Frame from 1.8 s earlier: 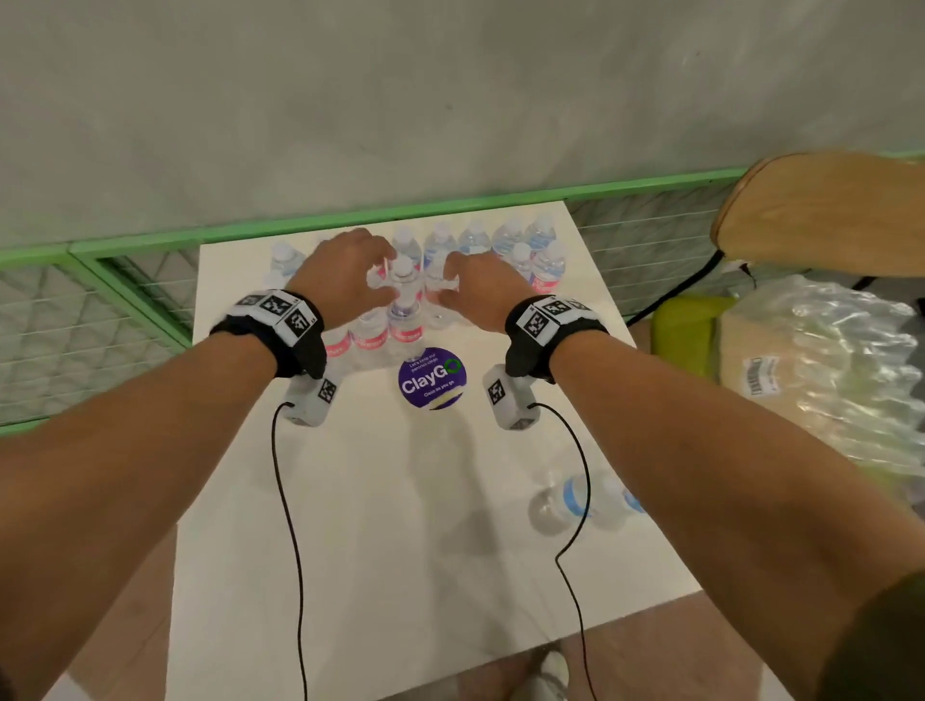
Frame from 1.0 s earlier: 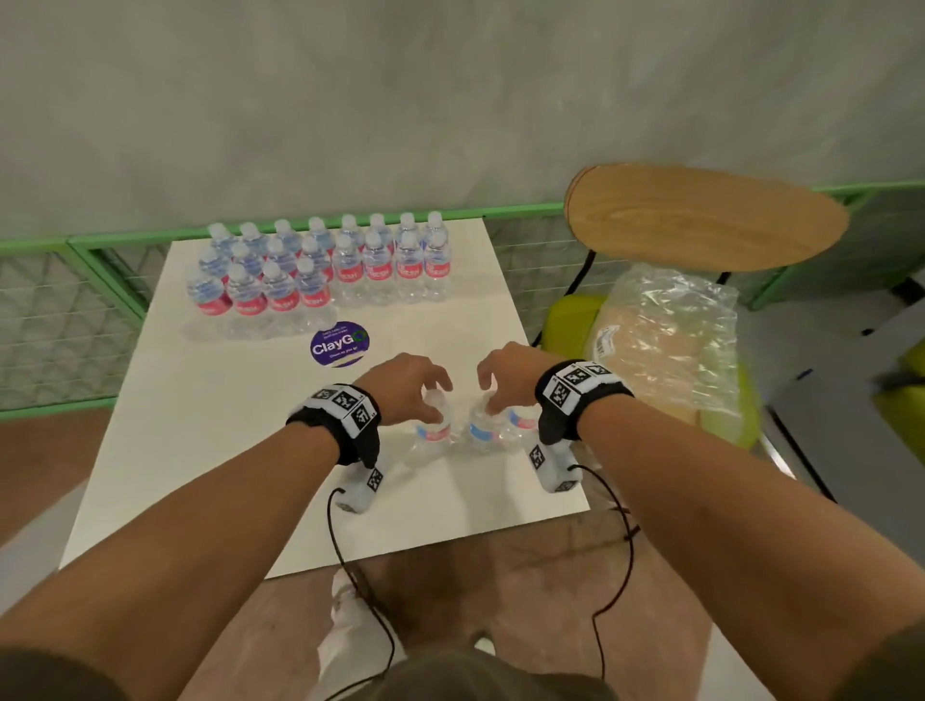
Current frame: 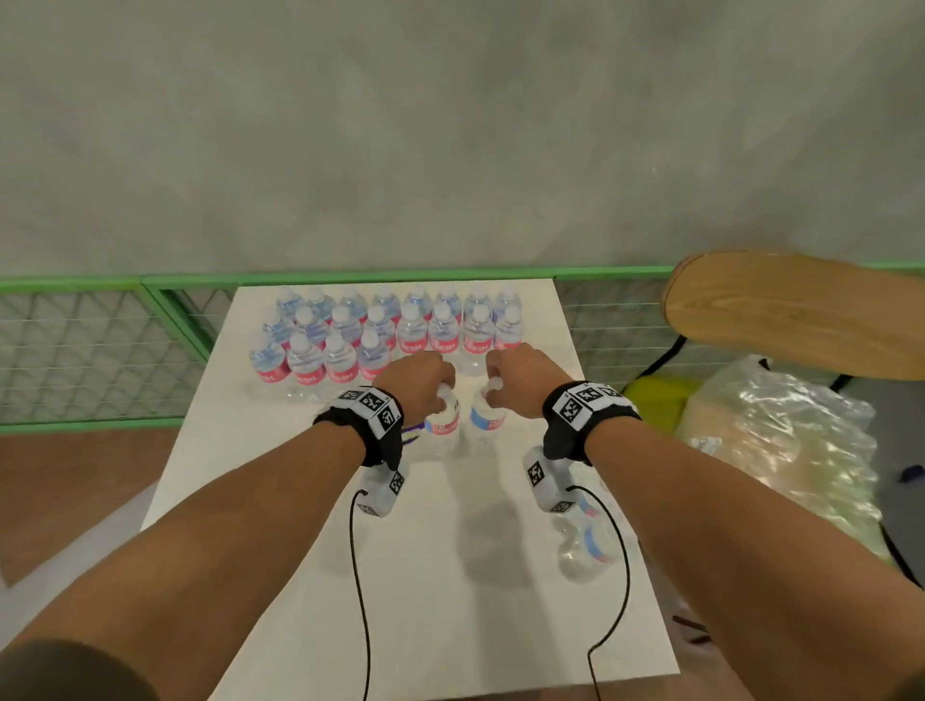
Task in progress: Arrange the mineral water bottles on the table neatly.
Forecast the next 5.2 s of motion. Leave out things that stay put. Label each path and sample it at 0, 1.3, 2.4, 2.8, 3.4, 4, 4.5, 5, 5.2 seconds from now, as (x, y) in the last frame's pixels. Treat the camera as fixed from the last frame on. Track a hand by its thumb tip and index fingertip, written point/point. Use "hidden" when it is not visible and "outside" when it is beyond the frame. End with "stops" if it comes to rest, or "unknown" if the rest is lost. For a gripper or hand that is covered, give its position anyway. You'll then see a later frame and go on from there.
small water bottle with pink and blue label: (444, 415) (413, 365) stops
small water bottle with pink and blue label: (486, 412) (443, 365) stops
small water bottle with pink and blue label: (578, 510) (578, 510) (578, 510) (578, 510) (578, 510) (581, 497) (518, 423) (484, 367) (481, 368)
small water bottle with pink and blue label: (590, 548) (590, 548) (590, 548) (590, 548) (590, 548) (594, 536) (568, 433) (518, 365) (512, 367)
left hand: (446, 401)/(448, 382) (411, 339)/(415, 325) (414, 341)/(412, 330) (432, 327)/(426, 301) (580, 466)/(598, 430) (617, 487)/(615, 468) (533, 417)/(535, 399) (490, 354)/(496, 340) (484, 351)/(492, 339)
right hand: (490, 396)/(499, 380) (438, 343)/(447, 332) (433, 344)/(447, 330) (455, 342)/(473, 326) (611, 498)/(624, 479) (624, 534)/(617, 511) (587, 424)/(589, 413) (527, 347)/(529, 339) (519, 342)/(522, 334)

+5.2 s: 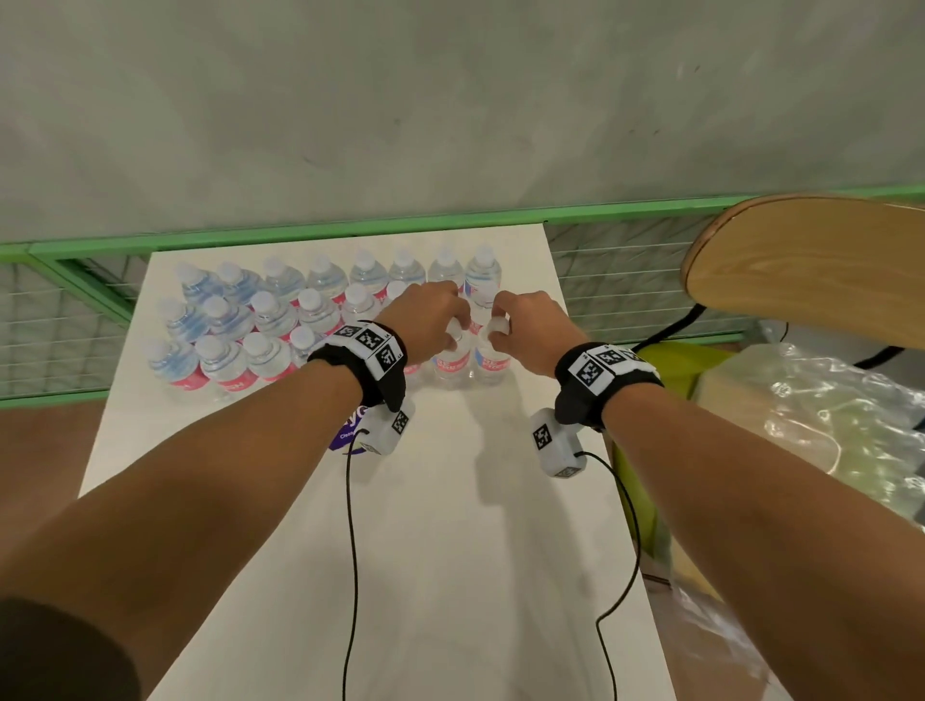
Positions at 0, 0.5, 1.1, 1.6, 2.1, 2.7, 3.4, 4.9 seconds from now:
left hand: (452, 345)/(463, 327) (455, 342)/(453, 321) (447, 341)/(453, 322) (446, 337)/(453, 319) (447, 339)/(452, 319) (206, 324)/(199, 320) (151, 307)/(201, 306) (140, 304)/(200, 305)
right hand: (496, 333)/(501, 320) (495, 337)/(497, 316) (481, 340)/(491, 320) (479, 338)/(493, 320) (480, 337)/(488, 319) (528, 294)/(527, 294) (494, 277)/(468, 281) (518, 280)/(512, 290)

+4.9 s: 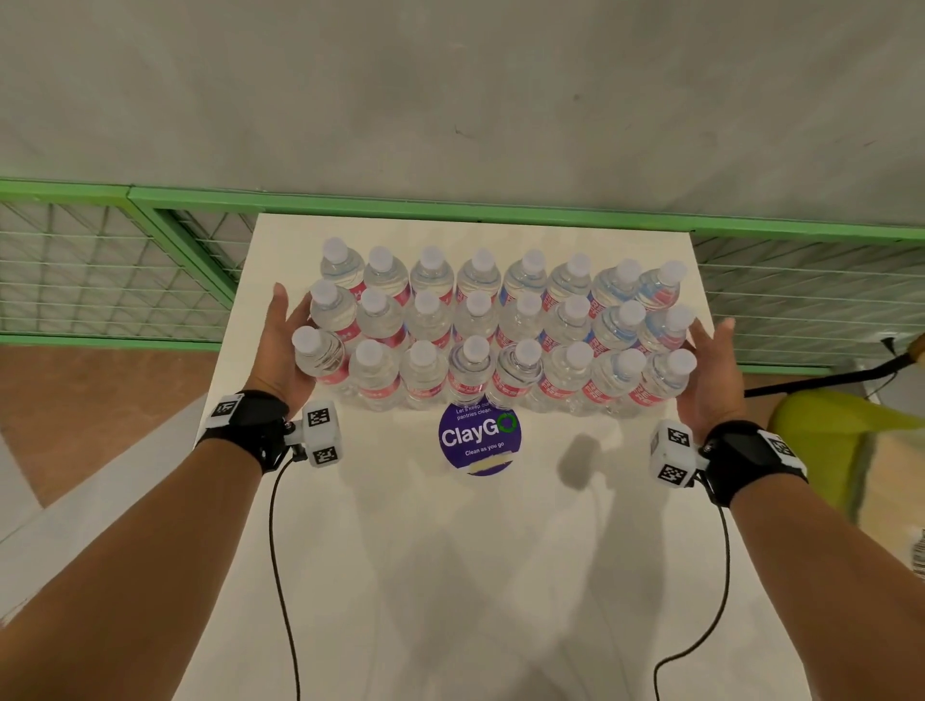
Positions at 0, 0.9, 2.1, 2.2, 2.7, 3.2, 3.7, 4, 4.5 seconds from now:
left hand: (285, 286)/(335, 289) (399, 392)/(320, 350) (452, 407)/(424, 425) (464, 410)/(438, 423) (476, 400)/(457, 410) (257, 326)/(284, 330) (315, 299)/(343, 299) (317, 301)/(342, 303) (261, 332)/(286, 341)
right hand: (725, 313)/(688, 317) (590, 402)/(672, 388) (534, 407)/(552, 428) (517, 409)/(533, 423) (508, 402)/(519, 414) (732, 364)/(711, 356) (692, 315)/(643, 322) (689, 314)/(641, 319) (701, 368)/(682, 371)

